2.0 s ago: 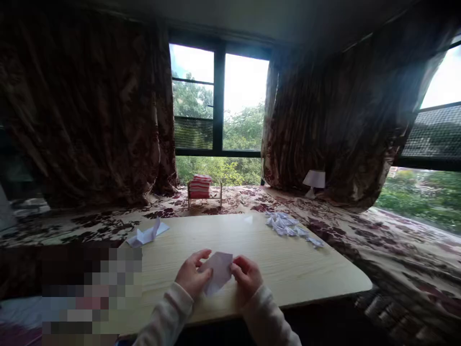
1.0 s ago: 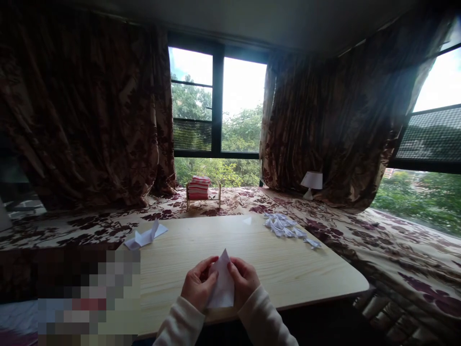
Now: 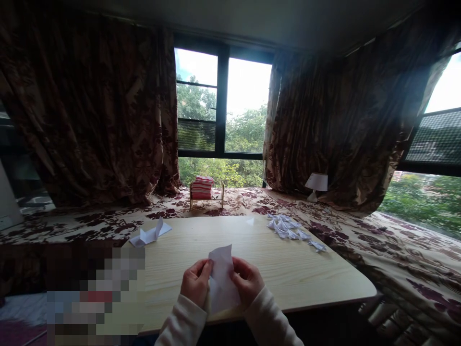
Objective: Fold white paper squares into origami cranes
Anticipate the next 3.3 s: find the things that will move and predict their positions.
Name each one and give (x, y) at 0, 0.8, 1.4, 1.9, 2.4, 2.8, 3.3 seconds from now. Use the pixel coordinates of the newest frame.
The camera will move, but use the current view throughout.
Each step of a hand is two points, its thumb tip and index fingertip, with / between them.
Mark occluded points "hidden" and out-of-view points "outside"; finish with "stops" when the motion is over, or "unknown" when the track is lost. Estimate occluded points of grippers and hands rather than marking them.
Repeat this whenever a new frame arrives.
white paper sheet: (222, 281) (226, 297) (224, 302) (225, 304) (221, 285) (224, 272) (217, 269)
left hand: (214, 260)/(217, 261) (206, 281)/(207, 278) (224, 309)/(226, 291) (225, 313)/(226, 291) (221, 290)/(223, 276) (217, 285)/(226, 275) unknown
right hand: (227, 272)/(223, 260) (229, 266)/(230, 274) (228, 283)/(228, 284) (229, 287)/(225, 287) (233, 277)/(227, 275) (237, 271)/(227, 266) (228, 265)/(226, 259)

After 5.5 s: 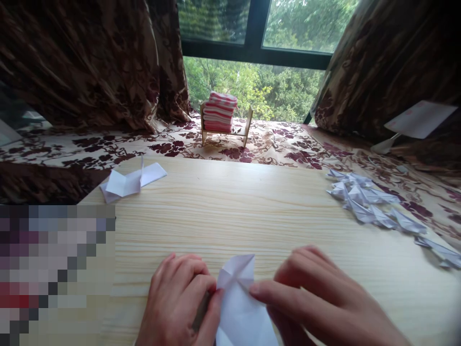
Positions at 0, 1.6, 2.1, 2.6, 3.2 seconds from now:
white paper sheet: (241, 308) (243, 295) (242, 300) (242, 307) (240, 319)
right hand: (275, 301)/(254, 298) (252, 290)/(238, 286) (255, 299)/(254, 304) (257, 302)/(249, 289) (253, 296)/(244, 291)

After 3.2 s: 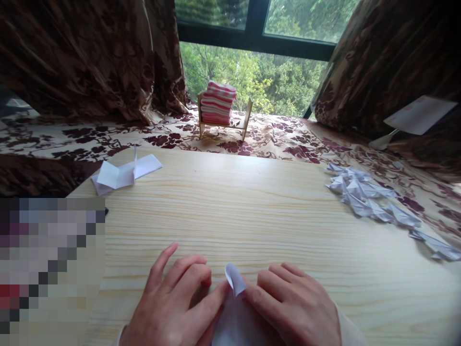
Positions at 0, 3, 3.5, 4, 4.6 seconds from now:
white paper sheet: (236, 312) (248, 303) (246, 312) (234, 317) (242, 318)
right hand: (249, 289)/(240, 285) (258, 271)/(247, 267) (271, 310)/(271, 326) (264, 310)/(248, 302) (266, 315)/(254, 311)

